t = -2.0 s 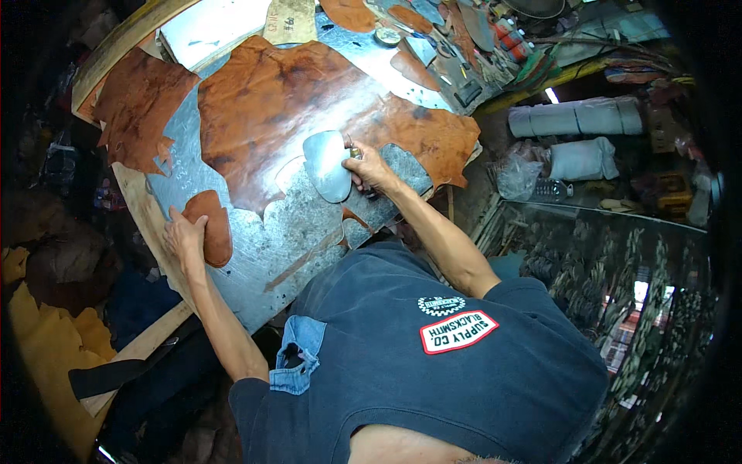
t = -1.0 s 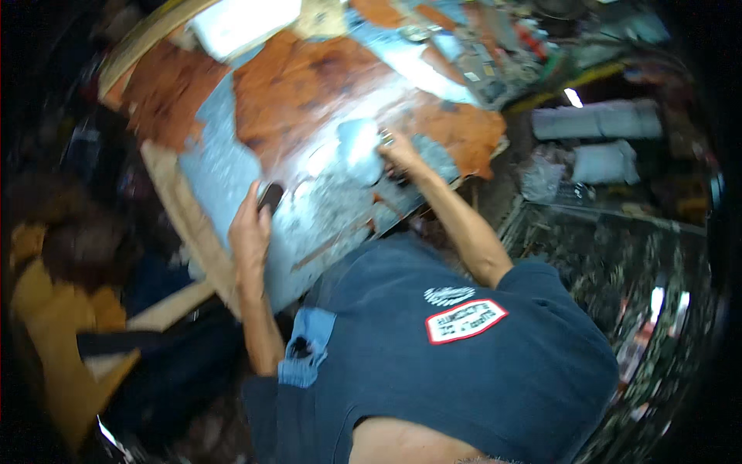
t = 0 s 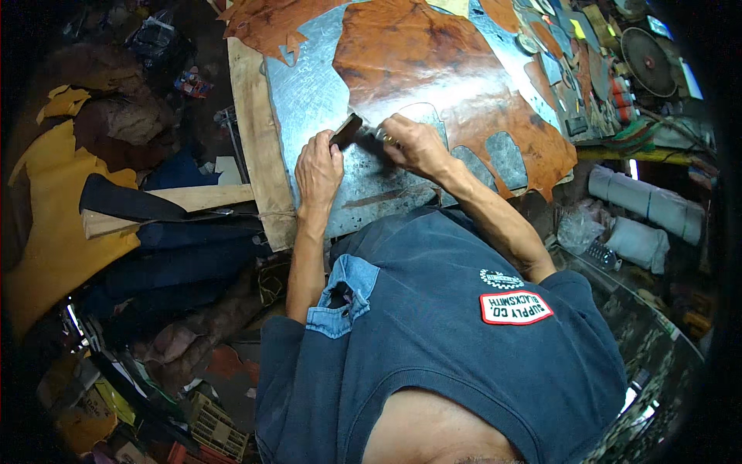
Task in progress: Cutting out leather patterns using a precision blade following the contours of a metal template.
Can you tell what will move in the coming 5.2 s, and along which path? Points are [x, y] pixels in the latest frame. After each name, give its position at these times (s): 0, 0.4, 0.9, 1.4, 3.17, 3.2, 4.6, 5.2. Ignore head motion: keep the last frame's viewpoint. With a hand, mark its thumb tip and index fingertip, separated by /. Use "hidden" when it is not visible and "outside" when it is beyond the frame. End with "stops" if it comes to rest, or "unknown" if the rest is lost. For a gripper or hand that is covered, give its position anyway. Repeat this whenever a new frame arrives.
rounded metal template: [371, 142] [466, 146] [511, 157] [537, 154] [444, 143] [444, 142] [471, 202] [437, 135]
precision knife with brass collar: [381, 136] [500, 153] [533, 183] [557, 180] [483, 164] [484, 161] [489, 184] [477, 162]
oval brown leather cutouts: [345, 131] [301, 124] [297, 101] [297, 113] stops
left hand: [335, 145]/[330, 133] [292, 122]/[289, 108] [314, 122]/[290, 107] [446, 153]/[428, 144] [436, 170]/[428, 134] [435, 170]/[427, 134] [466, 190]/[465, 181] [436, 163]/[413, 126]
right hand: [392, 141]/[392, 131] [486, 144]/[486, 142] [529, 166]/[530, 164] [554, 164]/[556, 157] [466, 147]/[464, 135] [465, 145]/[462, 137] [487, 186]/[481, 178] [463, 158]/[460, 150]

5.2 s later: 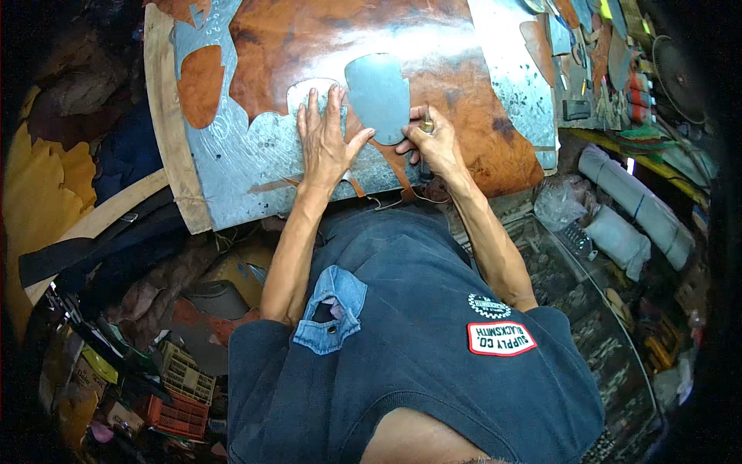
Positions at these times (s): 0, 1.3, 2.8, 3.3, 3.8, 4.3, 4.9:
rounded metal template: [378, 97] [401, 137] [380, 159] [384, 163] [423, 160] [368, 158] [368, 158]
precision knife with brass collar: [427, 135] [417, 98] [420, 94] [424, 91] [464, 122] [371, 102] [361, 99]
left hand: [372, 133]/[340, 89] [365, 130]/[340, 92] [370, 123]/[343, 83] [372, 122]/[350, 83] [371, 122]/[374, 113] [438, 96]/[411, 84] [441, 98]/[417, 81]
right hand: [408, 129]/[407, 117] [408, 108]/[404, 74] [409, 105]/[407, 74] [411, 102]/[408, 70] [465, 135]/[464, 114] [370, 113]/[365, 93] [360, 109]/[356, 97]

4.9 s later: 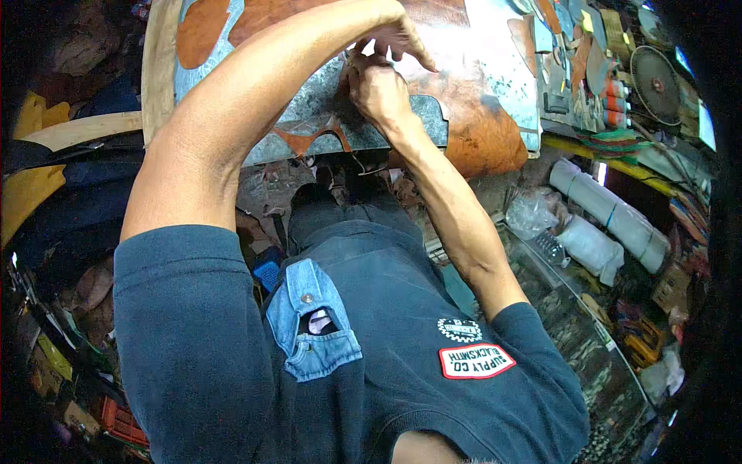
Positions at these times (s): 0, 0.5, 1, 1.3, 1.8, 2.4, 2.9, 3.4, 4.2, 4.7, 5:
precision knife with brass collar: [355, 65] [355, 73] [367, 89] [379, 98] [393, 113] [399, 116] [407, 109] [408, 106] [411, 91] [406, 78] [404, 50]
left hand: [435, 68]/[409, 60] [426, 87]/[397, 69] [433, 88]/[400, 65] [443, 89]/[421, 71] [420, 87]/[392, 72] [369, 84]/[378, 61] [364, 81]/[378, 56] [363, 79]/[376, 64] [364, 91]/[375, 67] [364, 100]/[372, 56] [363, 100]/[373, 57]
right hand: [353, 74]/[350, 64] [358, 80]/[353, 65] [370, 100]/[368, 85] [379, 107]/[383, 97] [385, 119]/[384, 105] [398, 122]/[389, 107] [410, 115]/[390, 93] [418, 109]/[402, 101] [418, 92]/[403, 92] [429, 65]/[400, 74] [412, 40]/[398, 45]

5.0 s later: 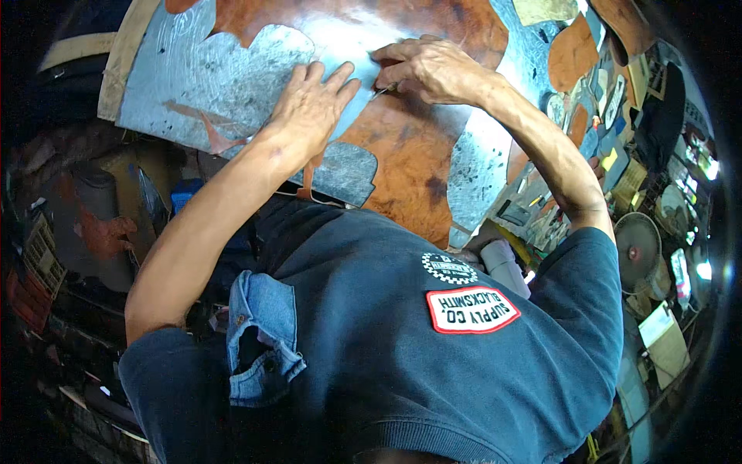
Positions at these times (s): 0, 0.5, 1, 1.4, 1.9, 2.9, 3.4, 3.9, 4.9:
precision knife with brass collar: [388, 88] [397, 76] [335, 70] [335, 72] [348, 66] [349, 37] [346, 32] [365, 32] [380, 58]
left hand: [313, 117]/[352, 79] [314, 128]/[346, 83] [321, 121]/[325, 87] [319, 123]/[326, 87] [323, 114]/[326, 86] [325, 117]/[323, 89] [322, 115]/[325, 86] [322, 115]/[326, 85] [324, 117]/[348, 88]
right hand: [405, 82]/[385, 80] [410, 74]/[389, 69] [349, 77]/[337, 64] [350, 78]/[339, 66] [359, 68]/[344, 58] [360, 31]/[342, 30] [365, 30]/[346, 25] [368, 34]/[350, 27] [393, 68]/[389, 57]

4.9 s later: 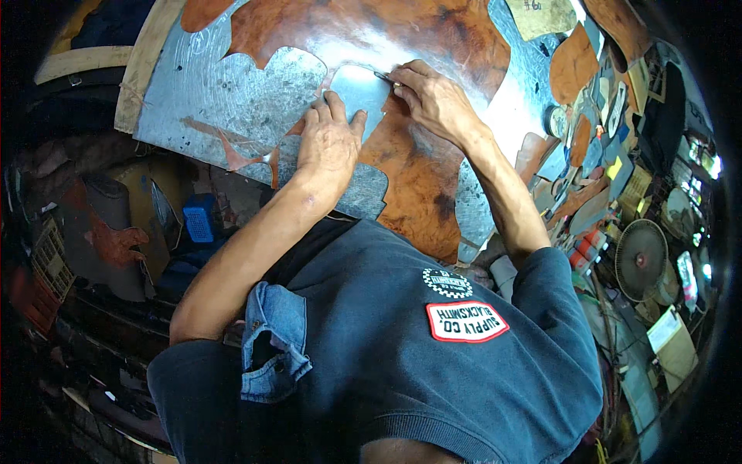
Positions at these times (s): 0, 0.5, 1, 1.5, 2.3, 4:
rounded metal template: [354, 101] [354, 101] [354, 101] [354, 101] [354, 101] [320, 103]
precision knife with brass collar: [388, 79] [399, 94] [397, 105] [384, 122] [403, 122] [447, 164]
left hand: [336, 137]/[358, 109] [334, 136]/[358, 107] [332, 134]/[358, 108] [344, 126]/[357, 108] [335, 129]/[361, 104] [292, 103]/[290, 94]
right hand: [401, 89]/[396, 78] [407, 102]/[403, 90] [397, 113]/[397, 100] [383, 129]/[392, 116] [413, 129]/[402, 112] [469, 146]/[459, 131]

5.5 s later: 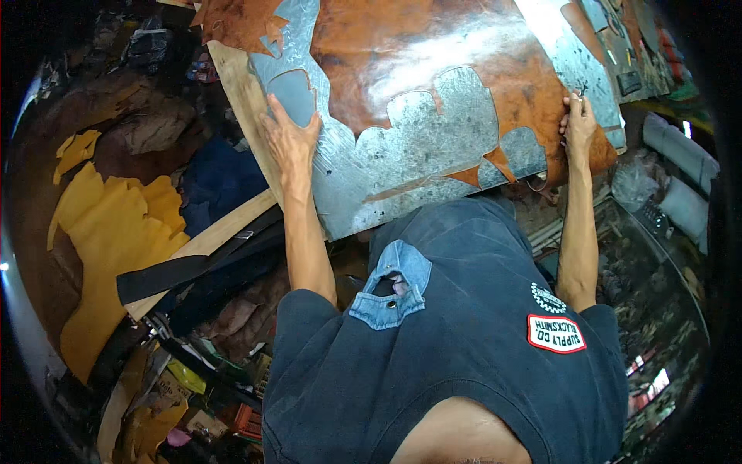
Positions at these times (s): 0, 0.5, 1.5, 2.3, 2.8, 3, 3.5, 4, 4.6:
rounded metal template: [291, 99] [269, 99] [288, 108] stops
precision knife with brass collar: [573, 114] [574, 106] [593, 153] [505, 138] [521, 159] [549, 177] [549, 179] [573, 114] [599, 116]
oval brown leather cutouts: [306, 90] [278, 93] [305, 108] stops
large brown leather hide: [429, 49] [429, 49] [429, 49] [429, 49] [429, 49] [429, 49] [429, 49] [427, 33] [456, 47]
left hand: [318, 114]/[268, 95] [282, 117]/[256, 112] [430, 102]/[407, 69] [488, 141]/[487, 106] [490, 137]/[490, 108] [494, 170]/[487, 121] [503, 184]/[509, 151] [339, 82]/[325, 72] [373, 100]/[372, 112]
right hand: [572, 96]/[569, 93] [569, 95]/[566, 90] [587, 145]/[593, 139] [513, 153]/[508, 132] [526, 172]/[525, 153] [545, 184]/[549, 170] [546, 176]/[548, 173] [569, 118]/[577, 102] [592, 116]/[599, 112]

